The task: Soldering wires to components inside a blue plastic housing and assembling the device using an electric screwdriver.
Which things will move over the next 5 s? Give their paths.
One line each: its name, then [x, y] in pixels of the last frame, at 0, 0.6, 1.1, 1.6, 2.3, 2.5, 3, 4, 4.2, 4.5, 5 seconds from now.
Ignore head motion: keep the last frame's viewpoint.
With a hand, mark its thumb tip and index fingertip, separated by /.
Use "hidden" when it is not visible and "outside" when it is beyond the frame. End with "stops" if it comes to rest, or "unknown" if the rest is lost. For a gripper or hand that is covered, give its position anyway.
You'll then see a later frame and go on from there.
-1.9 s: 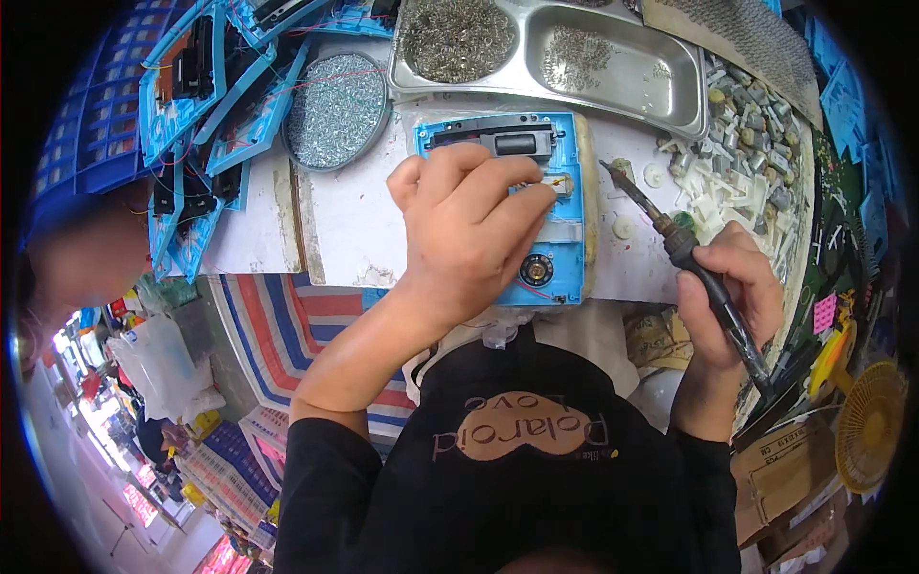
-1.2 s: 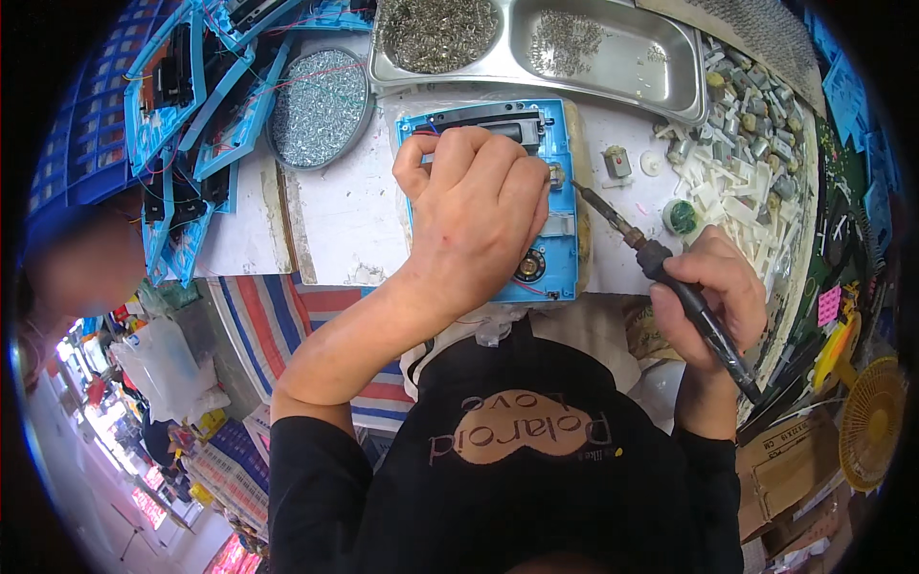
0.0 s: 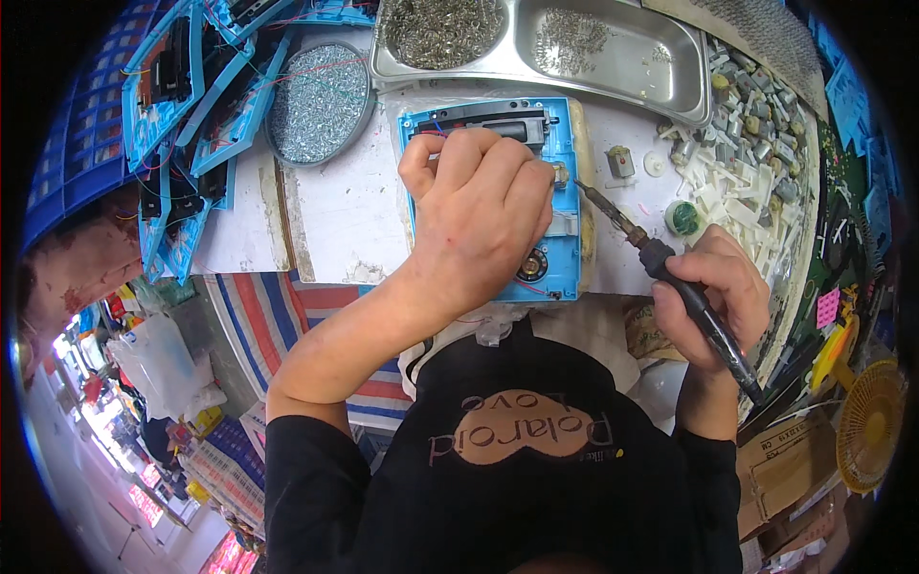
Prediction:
black soldering iron: [666, 270] [669, 269] [670, 269] [681, 236] [543, 80] [516, 97] [634, 112] [600, 230] [601, 230] [610, 236] [602, 225]
left hand: [534, 190]/[544, 177] [534, 192]/[542, 177] [546, 213]/[544, 169] [445, 161]/[450, 148] [485, 154]/[475, 145] [487, 158]/[476, 146] [489, 170]/[476, 166] stops
right hand: [654, 280]/[677, 258] [656, 282]/[682, 258] [658, 280]/[682, 259] [675, 257]/[700, 223] [510, 133]/[497, 38] [505, 151]/[470, 75] [592, 177]/[609, 99] [589, 248]/[600, 214] [592, 246]/[589, 225] [602, 252]/[603, 227] [595, 237]/[591, 210]

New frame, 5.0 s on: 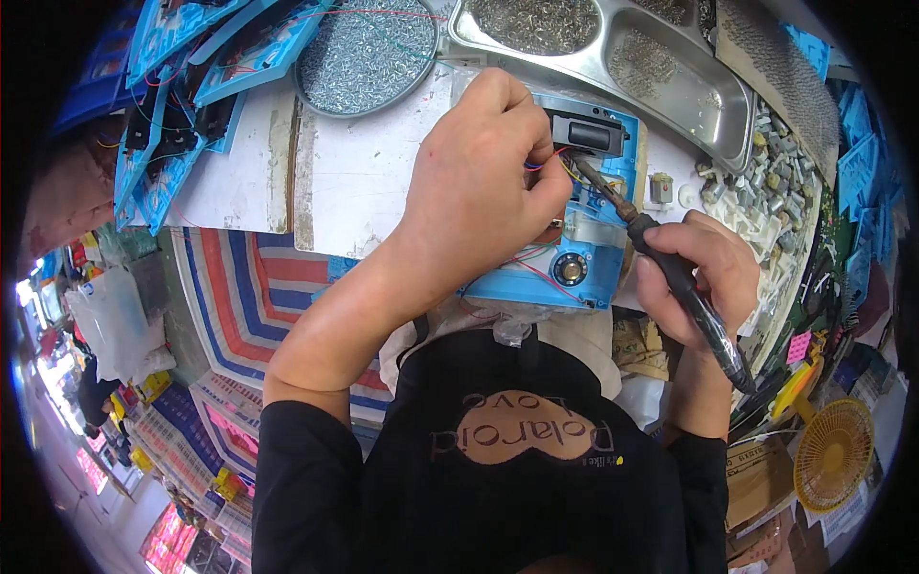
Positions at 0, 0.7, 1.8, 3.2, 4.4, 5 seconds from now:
black soldering iron: [655, 245] [658, 244] [720, 275] [651, 199] [667, 328] [687, 328]
left hand: [547, 160]/[531, 156] [549, 158]/[534, 154] [561, 205]/[555, 185] [580, 214]/[579, 201] [561, 248]/[571, 241] [556, 250]/[568, 242]
right hand: [641, 254]/[652, 230] [642, 255]/[658, 227] [708, 289]/[740, 272] [608, 223]/[645, 169] [653, 335]/[665, 309] [675, 341]/[692, 312]

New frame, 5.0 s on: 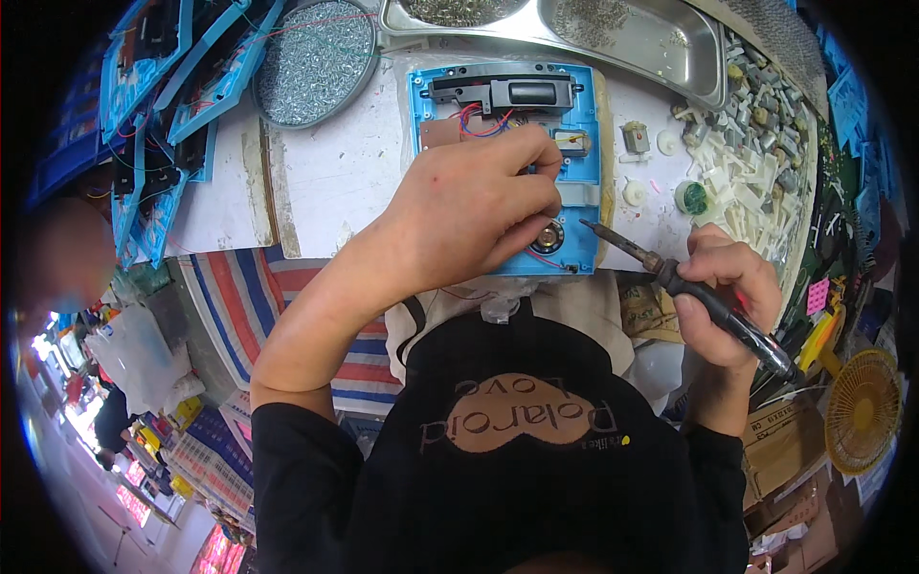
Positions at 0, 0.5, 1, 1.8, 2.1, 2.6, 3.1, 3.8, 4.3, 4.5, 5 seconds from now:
black soldering iron: [684, 284] [670, 285] [667, 285] [672, 284] [662, 285] [657, 279] [826, 307] [855, 295] hidden hidden hidden
left hand: [531, 219]/[539, 208] [525, 218]/[535, 210] [527, 220]/[534, 210] [531, 220]/[542, 210] [529, 224]/[543, 213] [531, 228]/[538, 216] [524, 226]/[533, 214] [515, 226]/[530, 208] [502, 228]/[538, 203] [509, 190]/[543, 159] [520, 176]/[554, 139]
right hand: [672, 300]/[686, 266] [663, 301]/[674, 271] [660, 304]/[672, 273] [665, 301]/[677, 271] [656, 300]/[664, 271] [648, 294]/[656, 264] [834, 318]/[838, 296] [863, 290]/[858, 274] [598, 172]/[614, 162] [573, 146]/[609, 148] [577, 137]/[614, 143]

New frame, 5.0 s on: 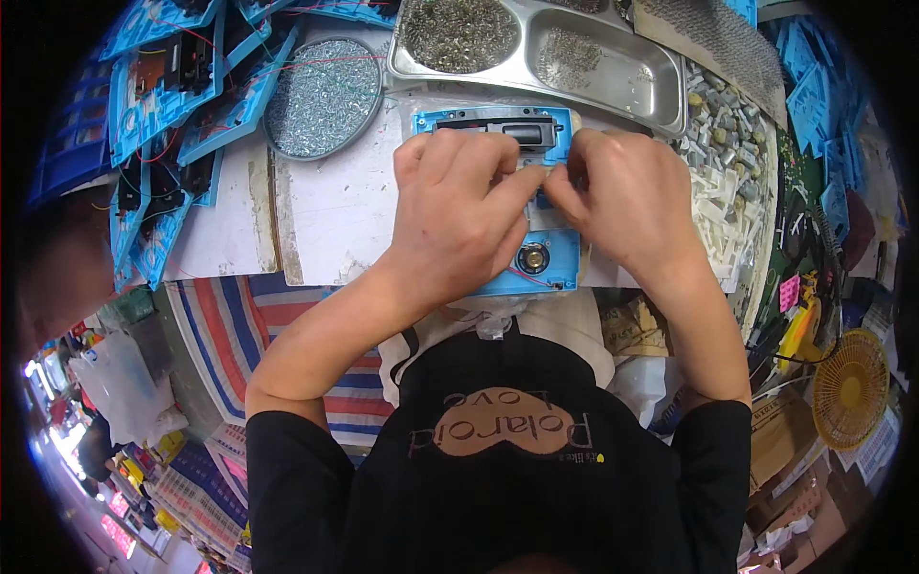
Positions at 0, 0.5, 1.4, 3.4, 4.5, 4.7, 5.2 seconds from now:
blue plastic back cover: hidden hidden [814, 100] [492, 200] stops
left hand: [508, 206]/[538, 173] [513, 205]/[544, 175] [507, 172]/[526, 157] [444, 258]/[422, 191] [330, 115]/[318, 125] [320, 113]/[313, 124] [363, 145]/[355, 158]
right hand: [556, 170]/[588, 174] [562, 189]/[578, 184] [798, 119]/[806, 103] [565, 254]/[549, 202] [328, 66]/[344, 51] [464, 21]/[476, 15] [567, 118]/[574, 106]

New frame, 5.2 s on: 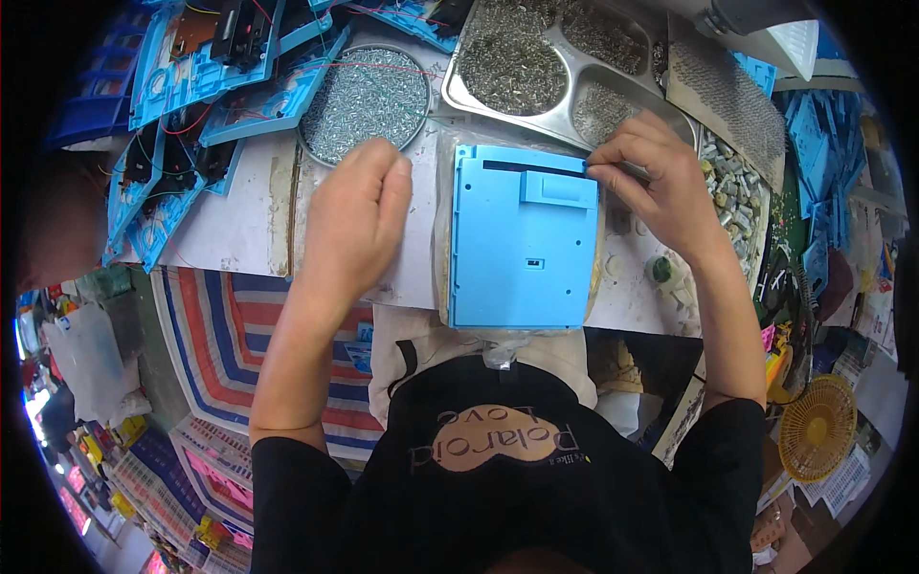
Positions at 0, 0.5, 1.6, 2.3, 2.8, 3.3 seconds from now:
electric screwdriver: [750, 13] [750, 13] hidden hidden hidden [677, 58]
left hand: [406, 166]/[393, 177] [462, 188]/[447, 183] [438, 168]/[440, 156] [562, 305]/[571, 290] [365, 123]/[355, 110] [387, 136]/[370, 134]
right hand: [597, 173]/[605, 163] [604, 163]/[617, 150] [613, 245]/[619, 225] [640, 268]/[648, 255] unknown

